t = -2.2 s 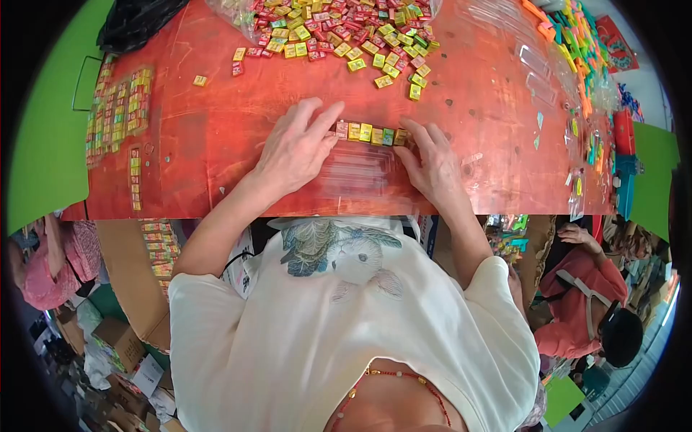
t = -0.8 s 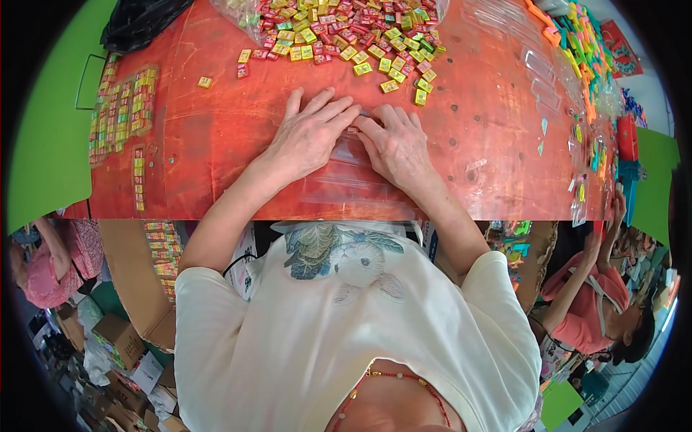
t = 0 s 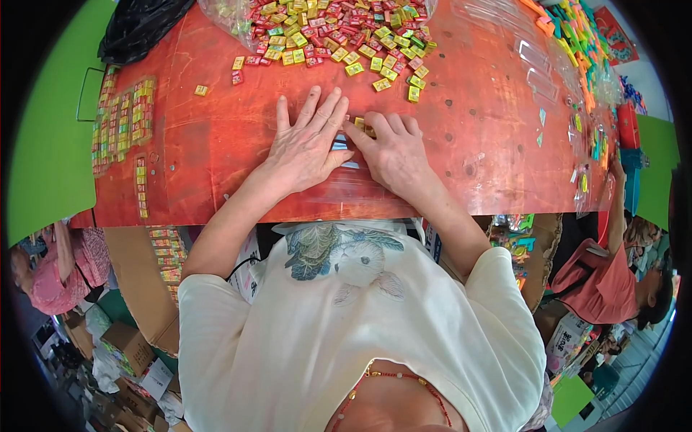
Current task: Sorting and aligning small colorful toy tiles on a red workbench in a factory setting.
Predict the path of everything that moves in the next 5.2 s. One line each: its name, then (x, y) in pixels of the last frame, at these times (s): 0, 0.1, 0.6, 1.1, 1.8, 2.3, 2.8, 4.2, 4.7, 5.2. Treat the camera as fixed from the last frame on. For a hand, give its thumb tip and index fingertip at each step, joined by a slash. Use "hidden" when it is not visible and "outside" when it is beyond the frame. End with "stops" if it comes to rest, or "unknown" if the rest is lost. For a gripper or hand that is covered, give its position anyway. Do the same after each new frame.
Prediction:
clear tray of colorful tiles: (358, 126) (359, 126) (372, 130) (378, 126) (373, 124) (354, 114) (242, 112) (141, 108) stops
left hand: (343, 154)/(342, 99) (345, 153)/(344, 99) (345, 155)/(351, 104) (345, 142)/(346, 94) (344, 140)/(346, 96) (338, 132)/(350, 96) (243, 133)/(242, 106) (304, 69)/(310, 46) (288, 103)/(285, 76) (316, 102)/(310, 85)
right hand: (363, 147)/(350, 124) (363, 148)/(351, 124) (403, 135)/(400, 117) (424, 140)/(423, 121) (402, 122)/(397, 110) (380, 108)/(376, 95) (360, 106)/(349, 88) (346, 69)/(346, 40) (369, 95)/(366, 74) (337, 98)/(330, 80)

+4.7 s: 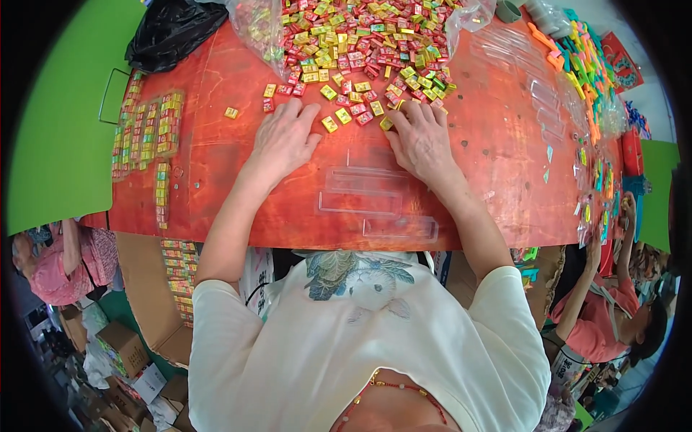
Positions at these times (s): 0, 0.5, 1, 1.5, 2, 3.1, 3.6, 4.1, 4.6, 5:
clear plastic tray: (360, 202) (360, 202) (360, 202) (360, 202) (360, 202) (360, 202) (372, 218) (351, 234) stops
row of yellow and red tiles: hidden hidden hidden (314, 142) (329, 138) hidden (329, 137) stops
left hand: (314, 134)/(314, 108) (340, 136)/(336, 119) (329, 145)/(330, 125) (309, 152)/(304, 127) (322, 151)/(313, 139) (346, 162)/(349, 134) (359, 217)/(361, 192) (351, 200)/(353, 178) (309, 147)/(305, 130) (328, 155)/(321, 130)
right hand: (391, 133)/(390, 113) (361, 133)/(356, 116) (364, 126)/(370, 114) (330, 134)/(321, 121) (349, 143)/(352, 128) (371, 137)/(370, 124) (377, 116)/(377, 108) (352, 98)/(357, 91) (324, 86)/(332, 82) (327, 90)/(330, 84)

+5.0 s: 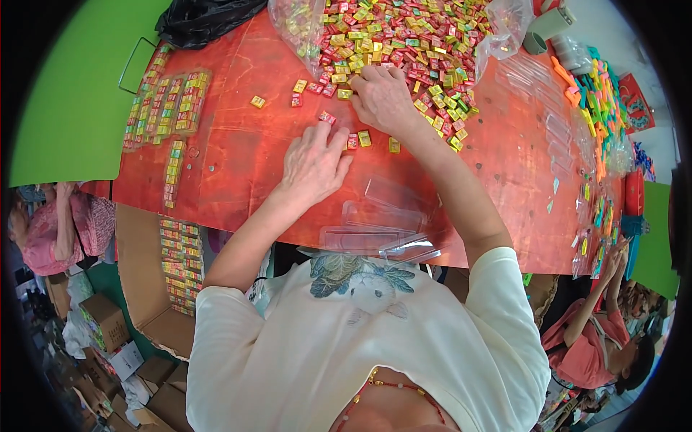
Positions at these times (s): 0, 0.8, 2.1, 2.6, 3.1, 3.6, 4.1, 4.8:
clear plastic tray: (399, 195) (399, 195) (399, 195) (399, 195) (399, 195) (399, 195) (404, 201) (385, 144)
row of yellow and red tiles: (353, 140) (366, 139) (372, 133) (362, 135) (366, 133) (372, 134) (405, 200) (384, 145)
left hand: (348, 157)/(345, 131) (361, 151)/(360, 133) (368, 147)/(367, 125) (340, 154)/(335, 120) (351, 157)/(343, 124) (358, 150)/(356, 130) (380, 200)/(397, 184) (354, 148)/(364, 113)
right hand: (354, 94)/(359, 88) (390, 147)/(392, 132) (384, 133)/(385, 118) (416, 126)/(416, 116) (395, 136)/(397, 122) (389, 137)/(382, 119) (417, 210)/(420, 196) (408, 161)/(409, 140)

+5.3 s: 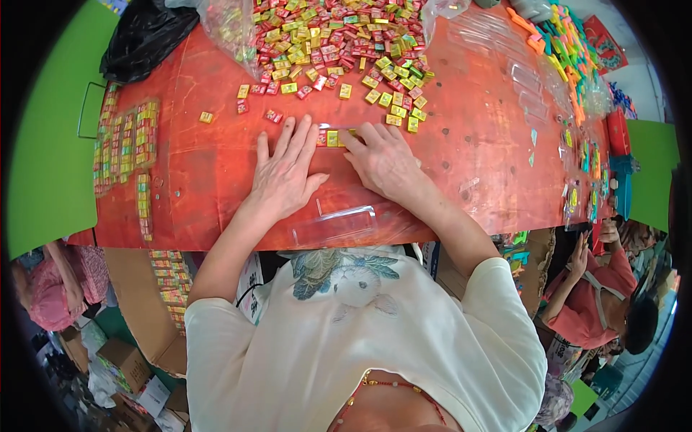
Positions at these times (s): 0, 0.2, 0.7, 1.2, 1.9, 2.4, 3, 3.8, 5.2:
clear plastic tray: (337, 136) (340, 137) (346, 136) (343, 128) (336, 125) (339, 123) (269, 136) (141, 190) (139, 193)
clear plastic tray: (334, 226) (334, 226) (334, 226) (334, 226) (334, 226) (334, 226) (334, 226) (327, 221) (327, 198)
row of yellow and red tiles: (335, 138) (339, 138) (347, 138) (344, 130) (333, 127) (338, 125) (267, 137) (141, 190) (139, 193)
left hand: (319, 176)/(312, 125) (321, 175)/(313, 126) (339, 168)/(334, 120) (352, 162)/(366, 121) (336, 148)/(342, 122) (329, 137)/(330, 102) (278, 156)/(278, 127) (182, 177)/(161, 158) (267, 140)/(265, 112)
right hand: (353, 155)/(347, 135) (357, 159)/(351, 138) (370, 146)/(363, 130) (416, 75)/(417, 68) (357, 119)/(362, 115) (360, 113)/(366, 111) (394, 122)/(393, 117) (361, 212)/(349, 185) (332, 143)/(327, 123)

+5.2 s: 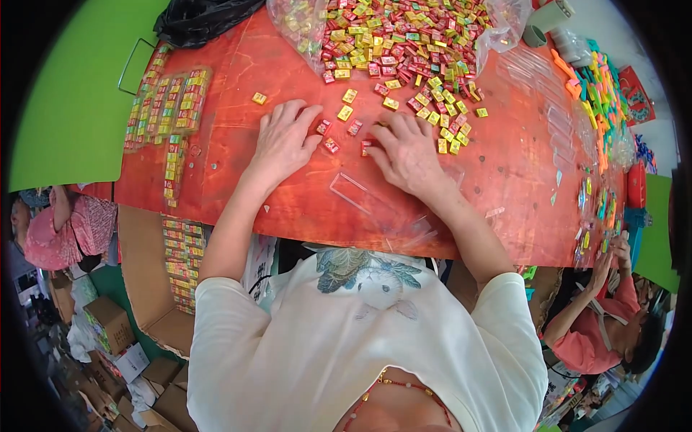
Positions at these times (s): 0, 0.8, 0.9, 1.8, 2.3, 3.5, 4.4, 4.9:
row of red, yellow and green tiles: hidden hidden (320, 128) (320, 125) (328, 123) (352, 118) (349, 117) (337, 120)
left hand: (314, 135)/(318, 107) (310, 137)/(308, 119) (312, 137)/(310, 117) (303, 137)/(302, 115) (311, 137)/(311, 116) (344, 130)/(348, 112) (344, 122)/(342, 103) (352, 90)/(360, 78)
right hand: (376, 150)/(376, 130) (340, 123)/(337, 112) (338, 127)/(330, 114) (343, 155)/(346, 139) (347, 132)/(353, 120) (376, 89)/(377, 79) (345, 72)/(353, 63) (385, 117)/(381, 96)

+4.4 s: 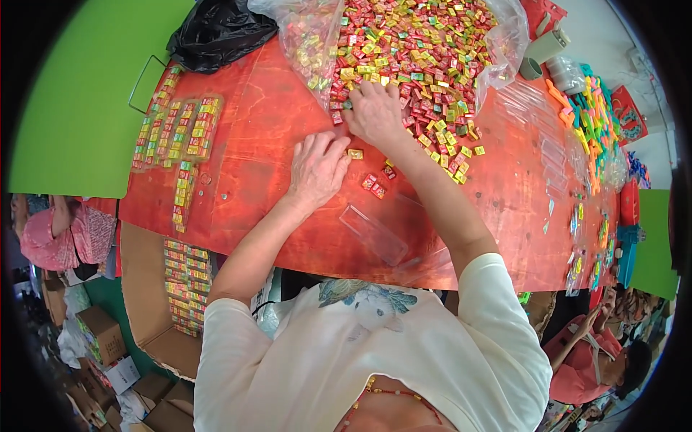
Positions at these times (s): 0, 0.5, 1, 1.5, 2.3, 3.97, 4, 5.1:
clear plastic tray: (373, 233) (373, 233) (373, 233) (373, 233) (373, 233) (365, 200) (365, 199) (348, 189)
row of red, yellow and green tiles: (353, 154) (342, 157) (331, 160) (328, 160) (341, 155) (367, 200) (366, 199) (347, 188)
left hand: (348, 159)/(347, 141) (356, 128)/(364, 115) (293, 159)/(288, 151) (304, 178)/(291, 167) (327, 174)/(320, 148) (346, 203)/(362, 183) (346, 201)/(362, 181) (331, 196)/(338, 170)
right hand: (350, 109)/(358, 100) (387, 155)/(384, 135) (377, 157)/(376, 147) (360, 156)/(364, 147) (367, 156)/(369, 141) (380, 214)/(380, 195) (381, 214)/(381, 193) (353, 210)/(348, 190)

